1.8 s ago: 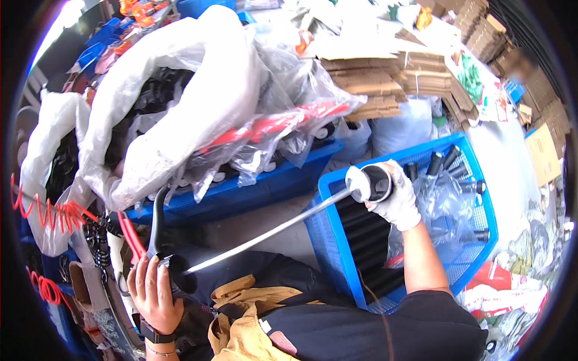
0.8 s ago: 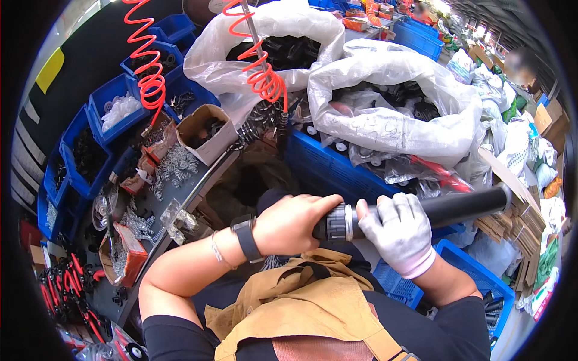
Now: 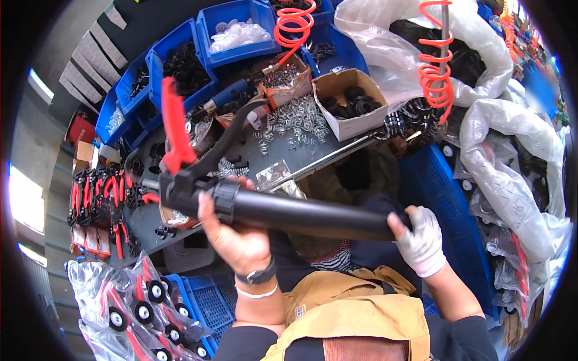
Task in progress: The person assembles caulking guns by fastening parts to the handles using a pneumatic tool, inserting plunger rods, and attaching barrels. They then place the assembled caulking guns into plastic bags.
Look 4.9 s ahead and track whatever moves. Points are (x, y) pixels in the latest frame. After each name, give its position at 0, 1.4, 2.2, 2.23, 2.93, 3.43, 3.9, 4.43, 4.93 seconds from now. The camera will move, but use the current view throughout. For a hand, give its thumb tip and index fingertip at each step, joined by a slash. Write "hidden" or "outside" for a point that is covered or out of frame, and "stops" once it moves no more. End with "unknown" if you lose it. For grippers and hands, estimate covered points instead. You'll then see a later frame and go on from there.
black caulking gun handle with red trigger and plunger: (185, 185) (116, 193) (152, 189) (150, 189) (198, 77) (342, 194) (362, 199) (501, 62) (546, 164)
black caulking gun barrel: (312, 215) (262, 196) (292, 229) (290, 230) (245, 222) (334, 242) (341, 241) (460, 153) (468, 200)
black ring end cap: hidden (367, 176) (393, 236) (391, 237) (300, 301) (365, 258) (399, 228) (421, 205) (418, 210)
clear plastic packing bag: hidden hidden hidden hidden hidden hidden hidden (402, 79) (390, 86)
left hand: (203, 197)/(229, 179) (125, 212)/(136, 184) (154, 197)/(171, 184) (153, 197)/(170, 184) (208, 126)/(230, 105) (327, 234)/(322, 176) (346, 229)/(334, 180) (408, 56)/(404, 64) (374, 85)/(377, 85)
right hand: (393, 241)/(387, 214) (376, 181)/(363, 175) (403, 242)/(384, 224) (407, 233)/(376, 228) (341, 219)/(334, 205) (362, 230)/(332, 223) (389, 147)/(367, 154) (428, 183)/(456, 153) (431, 211)/(450, 187)

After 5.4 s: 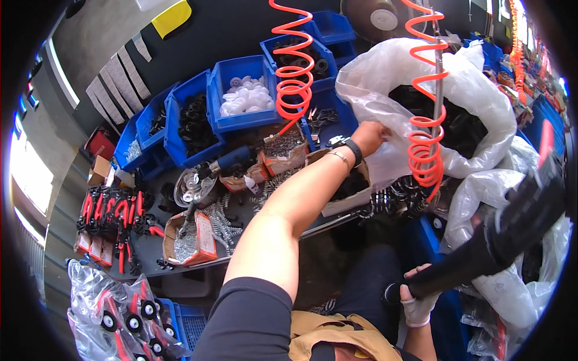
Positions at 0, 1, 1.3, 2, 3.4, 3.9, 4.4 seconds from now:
black caulking gun handle with red trigger and plunger: (533, 203) (417, 178) (454, 91) (336, 75) (186, 136) (171, 153) (169, 150)
black caulking gun barrel: (444, 273) (444, 284) (457, 288) (357, 236) (233, 251) (217, 269) (213, 267)
black ring end cap: (393, 294) (404, 356) outside hidden (287, 319) (267, 335) (267, 333)
clear plastic packing bag: (387, 149) (416, 209) (415, 132) (391, 147) (247, 181) (231, 196) (228, 196)
large translucent sack of black parts: (497, 239) (497, 239) (497, 239) (497, 239) hidden (430, 358) (431, 319)
left hand: (389, 143)/(391, 130) (415, 343)/(433, 351) (362, 184)/(357, 175) (387, 278)/(371, 236) (225, 252)/(239, 239) (215, 271)/(217, 245) (207, 265)/(220, 256)
right hand: (399, 291)/(426, 269) (447, 344)/(447, 305) (461, 331)/(426, 312) (370, 283)/(387, 251) unknown

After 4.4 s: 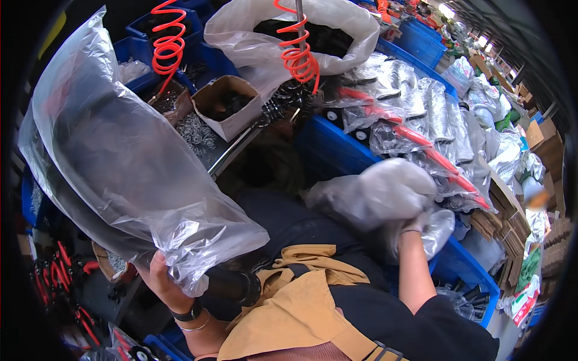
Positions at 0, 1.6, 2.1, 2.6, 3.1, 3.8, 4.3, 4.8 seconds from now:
black caulking gun handle with red trigger and plunger: (63, 140) (195, 33) (386, 21) (388, 58) (381, 61) (379, 58) hidden hidden
black caulking gun barrel: (154, 253) (207, 199) (374, 110) (363, 86) (355, 82) (342, 81) (335, 80) (335, 80)
black ring end cap: (250, 289) (272, 282) (356, 204) (346, 108) (334, 103) (318, 99) (325, 86) (325, 86)
clear plastic packing bag: (131, 167) (237, 119) (396, 75) (382, 70) (373, 70) (372, 65) (353, 85) (353, 85)
large translucent sack of black parts: (379, 203) (332, 226) (356, 166) (356, 166) (356, 166) (356, 166) (353, 215) (337, 222)
large white sack of black handles: (294, 36) (294, 36) (294, 36) (294, 36) (294, 36) (298, 29) (282, 45) (282, 45)
left hand: (147, 253)/(153, 237) (232, 224)/(204, 191) (377, 125)/(371, 100) (356, 83)/(355, 80) (336, 85)/(331, 67) (335, 41)/(330, 32) (336, 217)/(343, 222) (327, 200)/(334, 192)
right hand: (404, 191)/(403, 184) (368, 231)/(366, 225) (341, 211)/(336, 172) (351, 86)/(347, 83) (331, 86)/(330, 89) (324, 86)/(331, 84) (365, 234)/(367, 232) (352, 235)/(358, 214)

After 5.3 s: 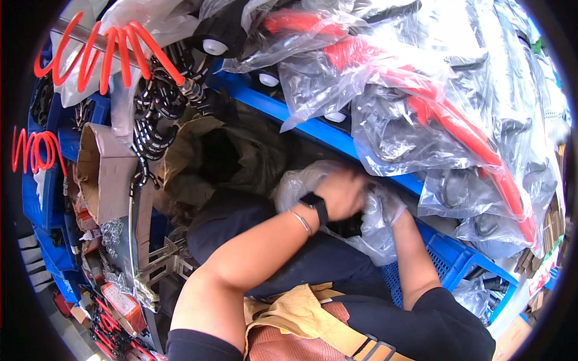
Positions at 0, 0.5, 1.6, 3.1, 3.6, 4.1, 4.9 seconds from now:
large translucent sack of black parts: (341, 212) (345, 215) (344, 201) hidden hidden hidden hidden
black caulking gun handle with red trigger: hidden hidden hidden (124, 310) (138, 359) (136, 303) (136, 298)
small black bushing: hidden hidden hidden hidden hidden (129, 307) (134, 289)
left hand: (347, 191)/(351, 167) (340, 195)/(333, 186) (304, 205)/(313, 198) (116, 301)/(114, 310) outside/(127, 341) (148, 306)/(132, 290) (138, 300)/(135, 284)
right hand: (371, 188)/(362, 184) (375, 207)/(382, 202) (358, 217)/(361, 211) (124, 262)/(119, 260) (111, 260)/(102, 258) (138, 307)/(124, 308) (121, 229)/(114, 220)

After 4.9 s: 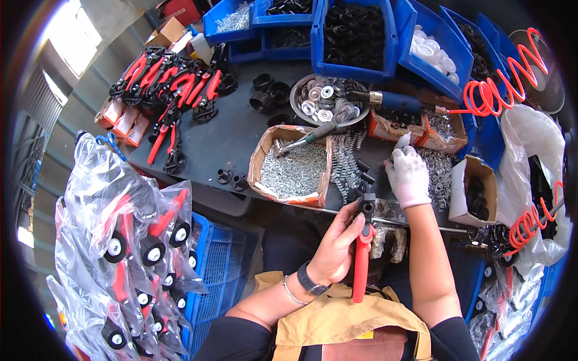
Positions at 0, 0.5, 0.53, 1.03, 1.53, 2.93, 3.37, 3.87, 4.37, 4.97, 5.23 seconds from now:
black caulking gun handle with red trigger: (365, 215) (365, 213) (366, 213) (394, 221) (388, 213) (402, 249) (407, 290) (398, 255) (406, 251) (415, 219) (376, 193)
steel plunger rod: hidden hidden hidden hidden hidden hidden hidden (485, 248) (467, 290) (418, 273) (429, 251)
silver metal release plate: hidden hidden hidden hidden hidden (415, 267) (409, 293) (392, 259) (398, 262) (419, 224) (388, 205)
left hand: (359, 216)/(364, 202) (367, 218)/(363, 202) (371, 222)/(366, 205) (387, 224)/(392, 204) (365, 214)/(390, 197) (408, 277)/(406, 242) (409, 298)/(417, 275) (396, 265)/(407, 241) (406, 264)/(417, 233) (416, 232)/(419, 204) (384, 218)/(374, 181)
right hand: (389, 164)/(398, 156) (387, 220)/(398, 210) (386, 222)/(398, 213) (466, 163)/(445, 175) (468, 105)/(467, 104) (417, 271)/(424, 271) (415, 298)/(423, 282) (484, 252)/(488, 251) (483, 258)/(501, 244) (421, 339)/(424, 330) (455, 319)/(461, 306)

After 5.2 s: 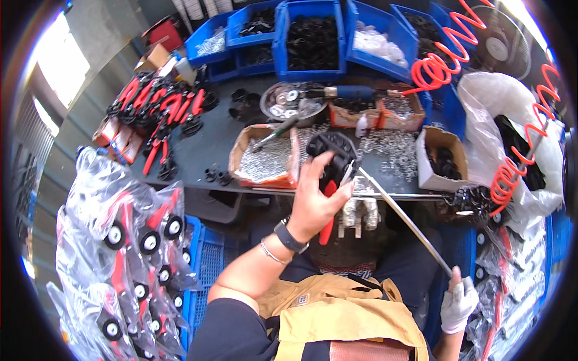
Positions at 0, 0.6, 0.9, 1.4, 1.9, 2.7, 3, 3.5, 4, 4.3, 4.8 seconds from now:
black caulking gun handle with red trigger: (336, 164) (289, 136) (288, 125) (285, 153) (304, 184) (422, 117) (421, 163) (370, 218) (368, 230) (370, 232) (363, 231)
steel plunger rod: (408, 221) (380, 178) (381, 183) (336, 219) (345, 247) (426, 237) (415, 252) hidden hidden hidden hidden
silver metal release plate: (349, 173) (301, 140) (301, 136) (297, 175) (338, 174) (441, 171) hidden hidden hidden hidden hidden
left hand: (347, 185)/(333, 155) (301, 150)/(294, 127) (299, 142)/(284, 110) (257, 184)/(287, 144) (315, 221)/(321, 190) (416, 160)/(431, 136) (404, 196)/(416, 183) (347, 290)/(378, 303) (378, 265)/(389, 250) (375, 273)/(380, 265) (366, 268)/(374, 257)
right hand: (453, 285)/(455, 268) (434, 253)/(435, 233) (435, 248)/(434, 227) (379, 107)/(377, 104) (375, 105)/(371, 102) (457, 144)/(466, 123) (428, 181)/(458, 132) (374, 229)/(357, 216) (355, 176)/(356, 174) (334, 191)/(338, 185) (361, 183)/(350, 163)

